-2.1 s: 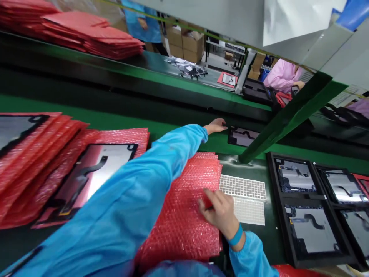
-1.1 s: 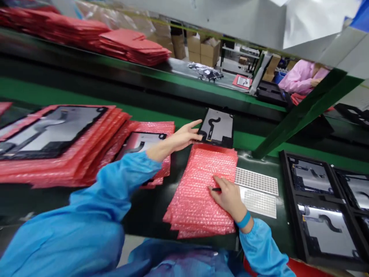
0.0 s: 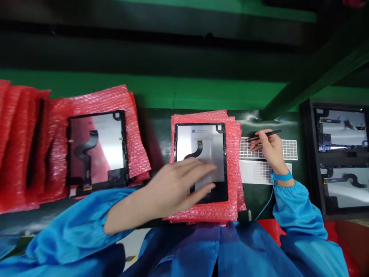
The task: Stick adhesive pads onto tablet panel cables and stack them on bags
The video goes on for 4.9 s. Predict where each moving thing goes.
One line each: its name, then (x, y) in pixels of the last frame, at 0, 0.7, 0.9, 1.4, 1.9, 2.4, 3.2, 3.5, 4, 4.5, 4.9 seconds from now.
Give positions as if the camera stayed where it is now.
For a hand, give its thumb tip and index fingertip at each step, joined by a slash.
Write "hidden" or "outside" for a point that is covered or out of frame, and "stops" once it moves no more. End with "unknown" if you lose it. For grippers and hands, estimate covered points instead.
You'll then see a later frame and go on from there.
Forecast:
black tweezers: (264, 135) (258, 135) (262, 136) (255, 143) (253, 144) (254, 136) (231, 134) (230, 134) (230, 134) (273, 147) (279, 164)
left hand: (211, 184)/(214, 169) (242, 185)/(234, 164) (242, 183)/(237, 160) (240, 180)/(234, 158) (240, 180)/(234, 159) (227, 194)/(223, 172) (220, 182)/(217, 158) (220, 183)/(217, 159) (220, 182)/(216, 153) (218, 179)/(214, 151) (245, 211)/(248, 181)
right hand: (259, 131)/(257, 135) (251, 134)/(251, 136) (253, 134)/(253, 137) (246, 143)/(247, 144) (243, 144)/(244, 146) (248, 134)/(246, 137) (223, 133)/(226, 138) (222, 134)/(225, 138) (222, 134)/(224, 138) (266, 145)/(264, 148) (271, 162)/(270, 163)

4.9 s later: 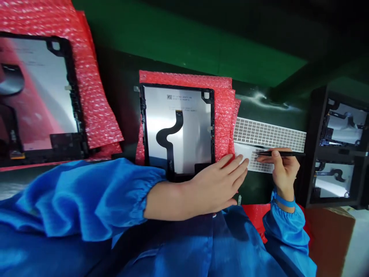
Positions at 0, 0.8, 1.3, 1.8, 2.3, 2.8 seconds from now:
black tweezers: (280, 154) (276, 147) (268, 130) (169, 96) (172, 96) (172, 94)
left hand: (237, 197)/(245, 168) (237, 194)/(244, 164) (216, 193)/(220, 174) (183, 165)/(195, 143) (183, 165)/(191, 154) (190, 174)/(184, 149)
right hand: (272, 151)/(270, 151) (269, 145)/(267, 147) (262, 125)/(257, 131) (150, 91)/(166, 103) (157, 94)/(168, 104) (152, 88)/(169, 102)

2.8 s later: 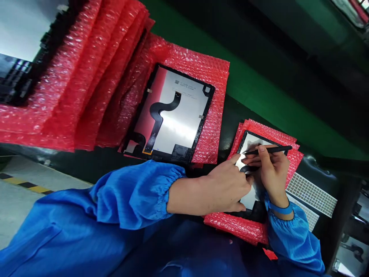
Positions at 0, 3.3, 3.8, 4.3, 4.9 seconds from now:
tablet display panel with flex cable: (258, 175) (175, 109) (130, 99) stops
black tweezers: (268, 150) hidden hidden outside outside
red bubble wrap bag: (255, 183) (183, 118) (135, 107) stops
left hand: (244, 207)/(244, 182) (204, 134)/(220, 119) (181, 126)/(195, 107) (200, 130)/(207, 113) (322, 238)/(308, 215)

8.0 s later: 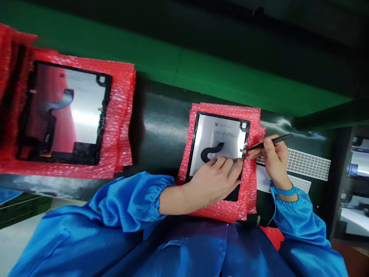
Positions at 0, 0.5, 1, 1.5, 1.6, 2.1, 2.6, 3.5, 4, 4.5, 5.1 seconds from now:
black tweezers: (269, 143) (266, 144) (266, 144) (268, 142) (279, 143) (303, 185) (296, 180) (237, 140) (223, 129) (224, 129) (234, 131)
left hand: (239, 179)/(240, 161) (238, 179)/(241, 160) (238, 179)/(241, 159) (239, 177)/(240, 154) (240, 177)/(240, 154) (255, 205)/(260, 179) (253, 210)/(260, 184) (226, 189)/(229, 158) (218, 178)/(227, 162) (219, 182)/(226, 165) (219, 174)/(210, 169)
right hand: (266, 138)/(264, 143) (261, 140)/(261, 145) (260, 139)/(260, 145) (266, 137)/(262, 142) (277, 138)/(271, 143) (298, 179)/(294, 180) (289, 175)/(286, 176) (226, 133)/(231, 140) (213, 123)/(217, 130) (212, 124)/(216, 130) (226, 124)/(228, 130)

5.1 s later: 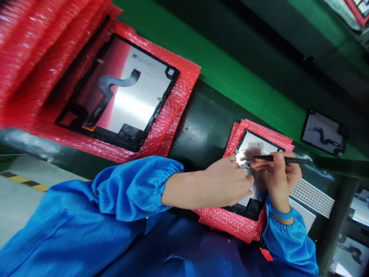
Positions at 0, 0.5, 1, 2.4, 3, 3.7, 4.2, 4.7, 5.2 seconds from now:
tablet display panel with flex cable: (255, 175) (255, 175) (255, 175) (141, 93) (136, 95) stops
tablet display panel with flex cable: (325, 133) (325, 133) (325, 133) (325, 133) (280, 106) (245, 171) (249, 173) stops
black tweezers: (281, 159) (284, 179) (285, 178) (305, 182) (303, 182) (312, 185) (293, 184) stops
red bubble wrap bag: (251, 181) (247, 186) (251, 192) (148, 104) (140, 104) stops
left hand: (247, 191)/(238, 183) (226, 160)/(223, 163) (232, 161)/(231, 166) (154, 54)/(149, 37) (276, 98)/(267, 97) (265, 140)/(263, 132) (268, 185)/(264, 178) (262, 202)/(268, 194) (263, 202)/(267, 194)
right hand: (277, 151)/(272, 155) (283, 173)/(278, 172) (288, 175)/(280, 172) (307, 179)/(299, 173) (306, 179)/(296, 173) (319, 183)/(306, 177) (292, 181)/(283, 180) (289, 179)/(282, 179) (289, 180)/(284, 181)

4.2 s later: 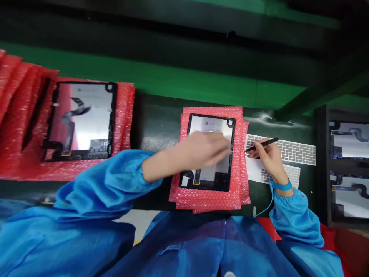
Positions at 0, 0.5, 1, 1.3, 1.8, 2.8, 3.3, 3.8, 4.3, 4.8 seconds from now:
black tweezers: (262, 145) (262, 144) (261, 145) (261, 144) (265, 143) (249, 135) (248, 135) (257, 133) (287, 172) (284, 169)
left hand: (226, 151)/(227, 148) (239, 172)/(245, 164) (239, 171)/(244, 164) (241, 174)/(241, 164) (236, 172)/(245, 167) (228, 172)/(231, 156) (229, 178)/(231, 156) (227, 179)/(228, 150) (250, 207)/(252, 180) (248, 207)/(255, 181)
right hand: (255, 141)/(255, 146) (254, 141)/(254, 145) (253, 141)/(255, 146) (253, 142)/(256, 145) (260, 138)/(260, 145) (244, 131)/(244, 138) (243, 131)/(243, 138) (253, 127)/(252, 135) (280, 168)/(280, 171) (276, 167)/(275, 167)

